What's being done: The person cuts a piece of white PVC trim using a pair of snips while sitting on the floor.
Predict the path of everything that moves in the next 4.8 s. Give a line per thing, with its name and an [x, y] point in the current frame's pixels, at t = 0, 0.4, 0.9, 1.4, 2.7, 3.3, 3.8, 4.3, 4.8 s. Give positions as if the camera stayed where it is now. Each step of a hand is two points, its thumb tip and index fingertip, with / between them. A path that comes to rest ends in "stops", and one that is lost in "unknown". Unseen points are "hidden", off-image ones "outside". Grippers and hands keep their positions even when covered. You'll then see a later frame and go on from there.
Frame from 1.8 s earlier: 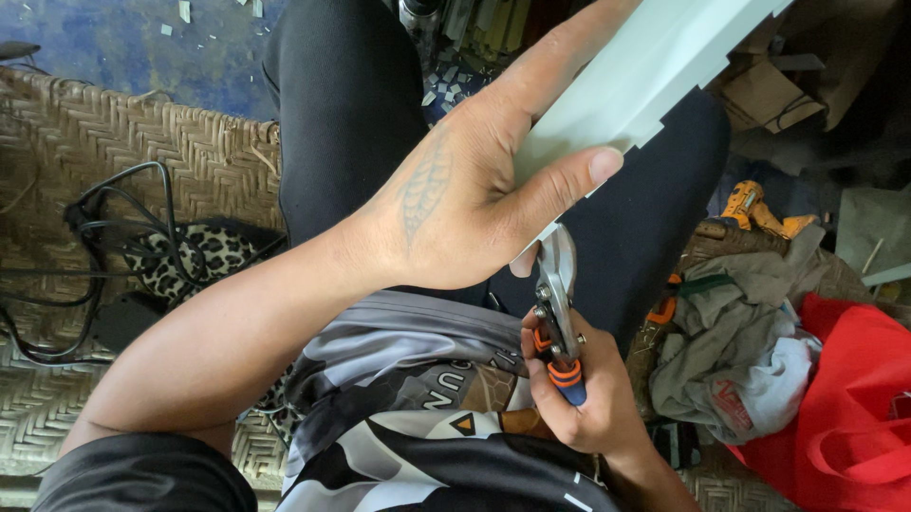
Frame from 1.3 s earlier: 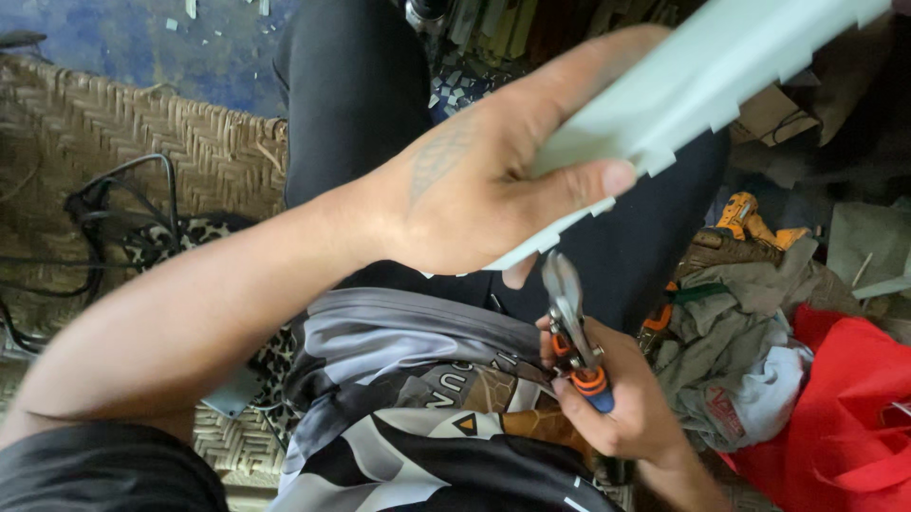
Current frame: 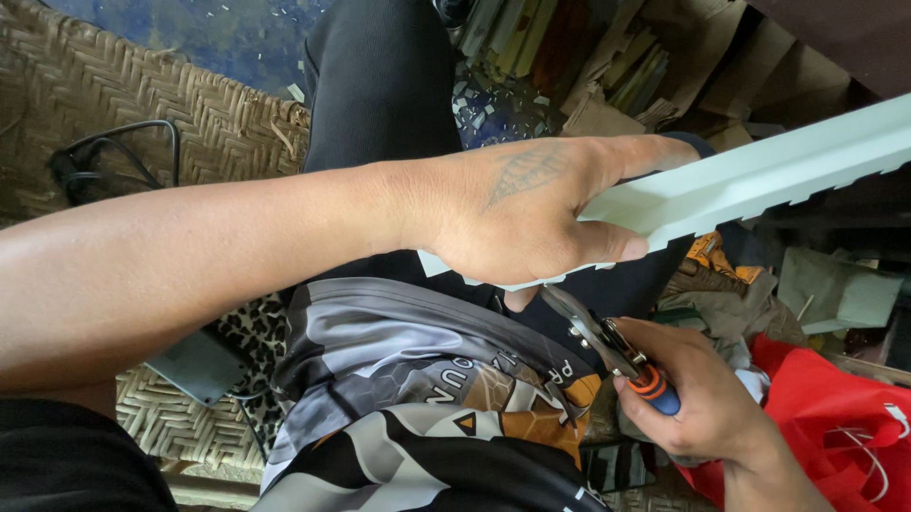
white notched PVC trim: [740, 185] [740, 190] [784, 110] [749, 118] [757, 138] [733, 216] [731, 219] [745, 217] [813, 202]
snips with orange and blue handles: [609, 348] [602, 347] [622, 328] [569, 324] [590, 337] [624, 357] [623, 357] [642, 382] [640, 357]
left hand: [639, 249]/[713, 142] [633, 252]/[706, 155] [644, 217]/[698, 102] [658, 220]/[686, 109] [647, 227]/[677, 132] [609, 278]/[663, 198] [619, 287]/[676, 202] [601, 255]/[664, 204] [609, 270]/[663, 245]
right hand: [620, 387]/[614, 328] [613, 383]/[608, 332] [591, 387]/[586, 334] [547, 386]/[540, 328] [586, 384]/[573, 352] [652, 400]/[635, 330] [647, 394]/[628, 328] [649, 413]/[633, 350] [623, 403]/[609, 353]

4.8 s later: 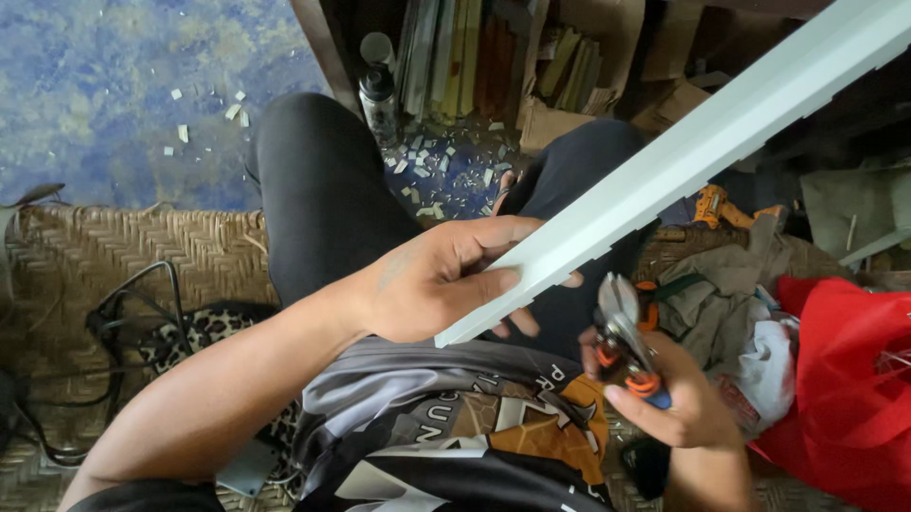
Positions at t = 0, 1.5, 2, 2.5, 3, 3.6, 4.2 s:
white notched PVC trim: [676, 164] [559, 133] [572, 141] [599, 174] [583, 196] [591, 199] [594, 178]
snips with orange and blue handles: [626, 341] [540, 320] [565, 332] [595, 343] [612, 340] [610, 342] [651, 342]
left hand: [517, 277]/[568, 239] [514, 242]/[525, 216] [505, 244]/[515, 234] [493, 289]/[501, 277] [487, 296]/[492, 283] [492, 305]/[494, 292] [481, 274]/[509, 268]
right hand: [620, 392]/[597, 345] [530, 372]/[519, 342] [569, 386]/[547, 345] [617, 377]/[586, 325] [640, 376]/[612, 313] [631, 377]/[602, 316] [649, 383]/[630, 347]

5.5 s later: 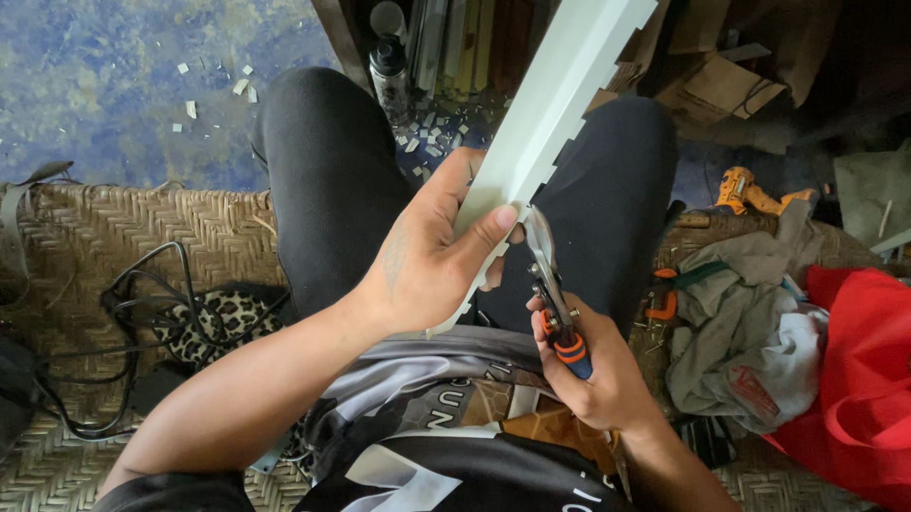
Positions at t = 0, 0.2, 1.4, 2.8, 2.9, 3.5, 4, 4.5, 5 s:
white notched PVC trim: [541, 121] [538, 122] [585, 163] [592, 155] [589, 140] [547, 136] [533, 145] [529, 149] [576, 170]
snips with orange and blue handles: [554, 296] [553, 296] [597, 325] [644, 323] [638, 305] [552, 305] [551, 303] [554, 300] [592, 324]
left hand: [517, 209]/[518, 187] [515, 212]/[515, 190] [493, 262]/[504, 238] [490, 245]/[514, 244] [482, 251]/[514, 220] [517, 215]/[508, 191] [514, 215]/[504, 193] [513, 213]/[503, 192] [501, 250]/[500, 225]
right hand: [546, 350]/[531, 314] [547, 350]/[532, 314] [622, 368]/[600, 324] [649, 369]/[623, 331] [623, 366]/[604, 324] [548, 363]/[528, 313] [544, 357]/[529, 318] [549, 355]/[536, 323] [612, 366]/[589, 319]

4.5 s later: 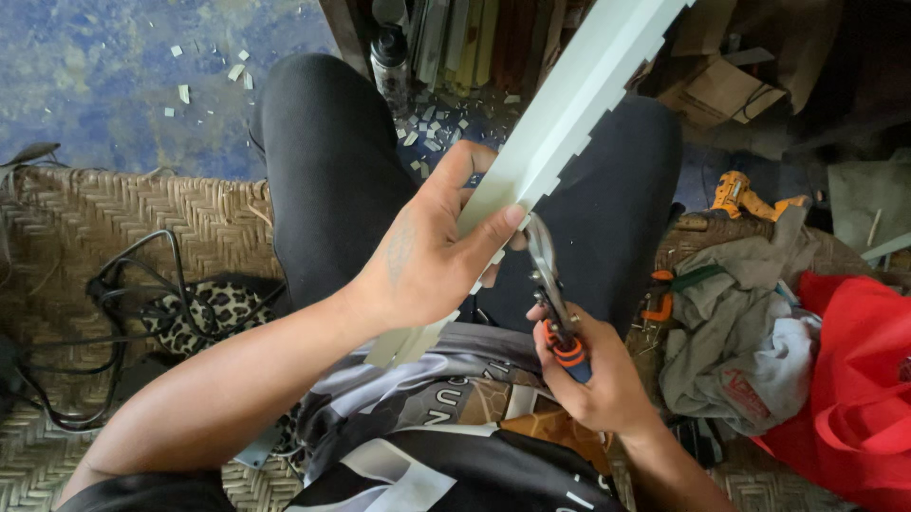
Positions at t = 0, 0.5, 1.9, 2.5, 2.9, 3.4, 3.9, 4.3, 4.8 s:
white notched PVC trim: [541, 146] [590, 171] [554, 150] [542, 138] [529, 142] [520, 144] [516, 149] [516, 149] [545, 181]
snips with orange and blue handles: [554, 300] [591, 325] [624, 304] [558, 297] [554, 294] [551, 290] [551, 288] [556, 287] [576, 318]
left hand: [523, 212]/[512, 190] [510, 250]/[508, 224] [488, 232]/[543, 182] [528, 194]/[520, 186] [522, 191]/[517, 184] [519, 189]/[513, 180] [514, 189]/[511, 177] [514, 194]/[503, 191] [503, 239]/[498, 224]
right hand: [547, 355]/[535, 323] [610, 367]/[588, 320] [612, 364]/[593, 312] [548, 358]/[529, 308] [545, 348]/[532, 306] [545, 350]/[525, 298] [544, 343]/[528, 302] [547, 347]/[533, 305] [594, 363]/[572, 307]

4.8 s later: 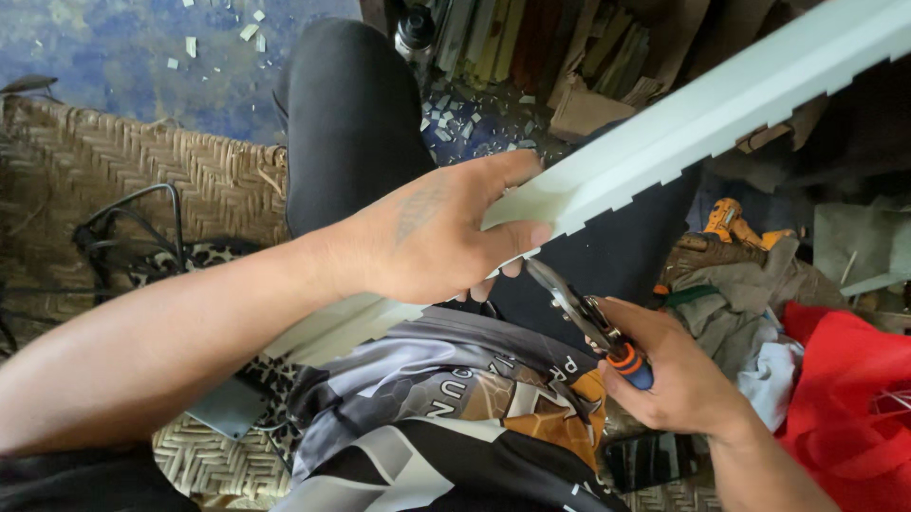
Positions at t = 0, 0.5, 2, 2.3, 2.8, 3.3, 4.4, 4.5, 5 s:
white notched PVC trim: [598, 178] [591, 198] [589, 140] [581, 144] [573, 144] [590, 178] [572, 219] [572, 219] [600, 178]
snips with orange and blue handles: [589, 320] [600, 319] [564, 297] [561, 295] [555, 289] [592, 318] [603, 320] [600, 320] [622, 319]
left hand: [549, 232]/[538, 217] [541, 243]/[534, 222] [581, 191]/[575, 173] [579, 185]/[574, 167] [576, 182]/[572, 164] [565, 221]/[568, 182] [538, 255]/[531, 242] [537, 256]/[531, 243] [536, 219]/[577, 196]
right hand: [604, 366]/[587, 309] [620, 360]/[604, 301] [552, 358]/[539, 300] [553, 353]/[540, 298] [545, 346]/[536, 316] [600, 364]/[592, 306] [632, 361]/[610, 307] [631, 360]/[610, 303] [608, 373]/[595, 317]

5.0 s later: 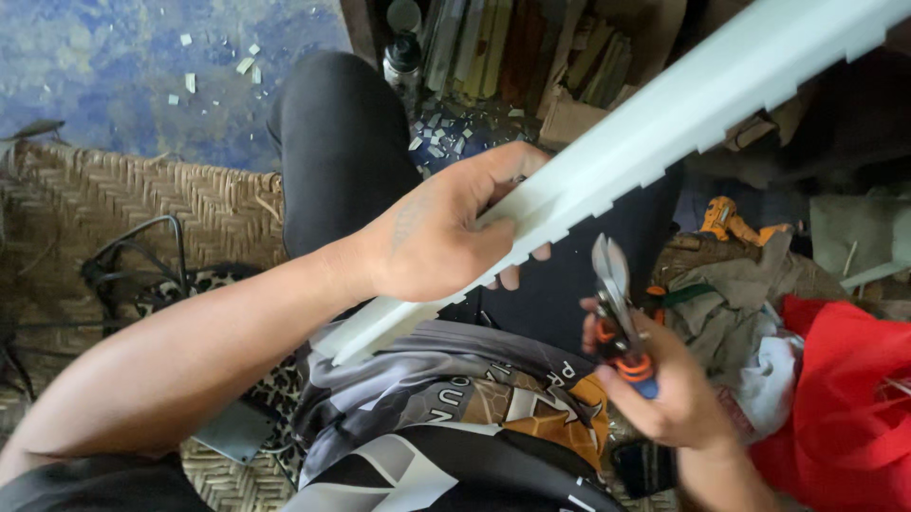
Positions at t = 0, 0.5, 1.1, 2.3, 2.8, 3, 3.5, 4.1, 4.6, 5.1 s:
white notched PVC trim: [576, 185] [554, 176] [546, 178] [544, 228] [531, 236] [529, 238] [555, 200] [546, 189] [539, 186] [535, 182]
snips with orange and blue handles: [618, 320] [559, 312] [554, 308] [591, 325] [594, 323] [596, 322] [618, 314] [560, 310] [554, 307] [551, 304]
left hand: [519, 227]/[557, 203] [565, 206]/[548, 198] [561, 205]/[544, 194] [530, 261]/[524, 241] [529, 266]/[518, 244] [523, 268]/[519, 247] [527, 224]/[558, 200] [561, 209]/[548, 189] [560, 205]/[543, 190] [554, 202]/[540, 185]
right hand: [607, 374]/[591, 320] [550, 371]/[532, 315] [543, 361]/[530, 321] [617, 367]/[587, 314] [628, 362]/[603, 312] [633, 361]/[601, 307] [608, 370]/[590, 321] [548, 370]/[534, 319] [541, 365]/[529, 315] [535, 355]/[527, 320]

